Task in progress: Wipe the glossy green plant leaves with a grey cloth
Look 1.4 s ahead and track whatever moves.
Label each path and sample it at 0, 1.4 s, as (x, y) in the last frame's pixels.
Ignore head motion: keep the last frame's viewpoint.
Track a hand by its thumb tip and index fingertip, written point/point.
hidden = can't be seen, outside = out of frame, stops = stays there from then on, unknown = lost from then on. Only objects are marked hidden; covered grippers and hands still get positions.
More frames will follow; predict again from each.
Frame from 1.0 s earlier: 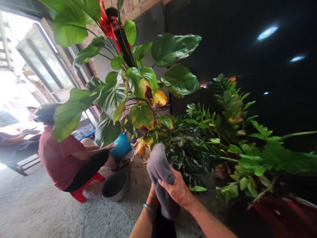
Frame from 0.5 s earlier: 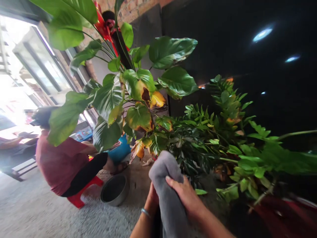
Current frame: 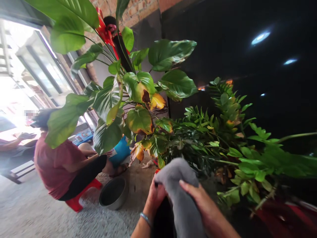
grey cloth: (181, 195) (188, 207)
right hand: (179, 179)/(177, 177) (188, 185)/(187, 189)

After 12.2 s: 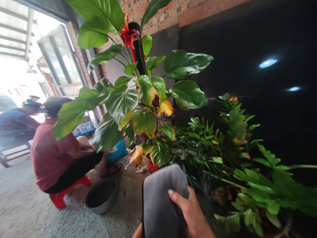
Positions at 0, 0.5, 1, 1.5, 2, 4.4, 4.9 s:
grey cloth: (163, 202) (171, 211) (180, 209) (183, 219) (189, 223) (175, 184) (176, 184)
right hand: (171, 189)/(174, 184) (174, 201)/(175, 197) (181, 205)/(180, 203) (180, 225)/(176, 211) (180, 235)/(181, 228) (174, 174)/(174, 176) (176, 177)/(176, 176)

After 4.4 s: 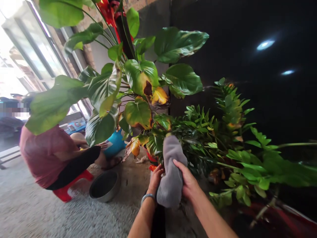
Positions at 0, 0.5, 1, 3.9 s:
grey cloth: (171, 171) (173, 171) (198, 160) (251, 211)
right hand: (170, 162)/(170, 164) (172, 165)/(173, 163) (200, 154)/(199, 156) (249, 188)/(251, 192)

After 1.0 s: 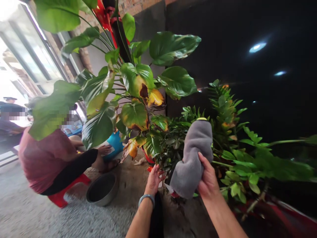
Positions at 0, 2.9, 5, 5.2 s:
grey cloth: (193, 159) (243, 206) outside (241, 215)
left hand: (156, 164)/(160, 165) (212, 215)/(224, 204) (208, 211)/(215, 200) (220, 224)/(222, 212)
right hand: (195, 153)/(194, 155) (242, 184)/(244, 188) (310, 236)/(296, 222) (244, 201)/(239, 198)

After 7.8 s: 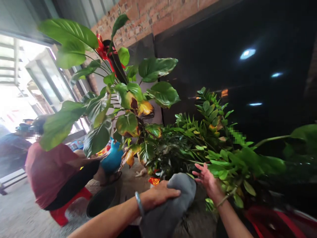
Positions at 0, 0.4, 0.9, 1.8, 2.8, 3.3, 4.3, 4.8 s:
grey cloth: (171, 205) (171, 179) (169, 172) (166, 161) (143, 162) (141, 162) (155, 165) (182, 150)
left hand: (181, 183)/(183, 184) (177, 166)/(178, 167) unknown
right hand: (204, 164)/(197, 163) (203, 166)/(196, 164) (206, 168)/(200, 166) (207, 168)/(199, 167) (205, 169)/(199, 167) (207, 169)/(201, 168) (208, 169)/(203, 168) (208, 171)/(207, 170)

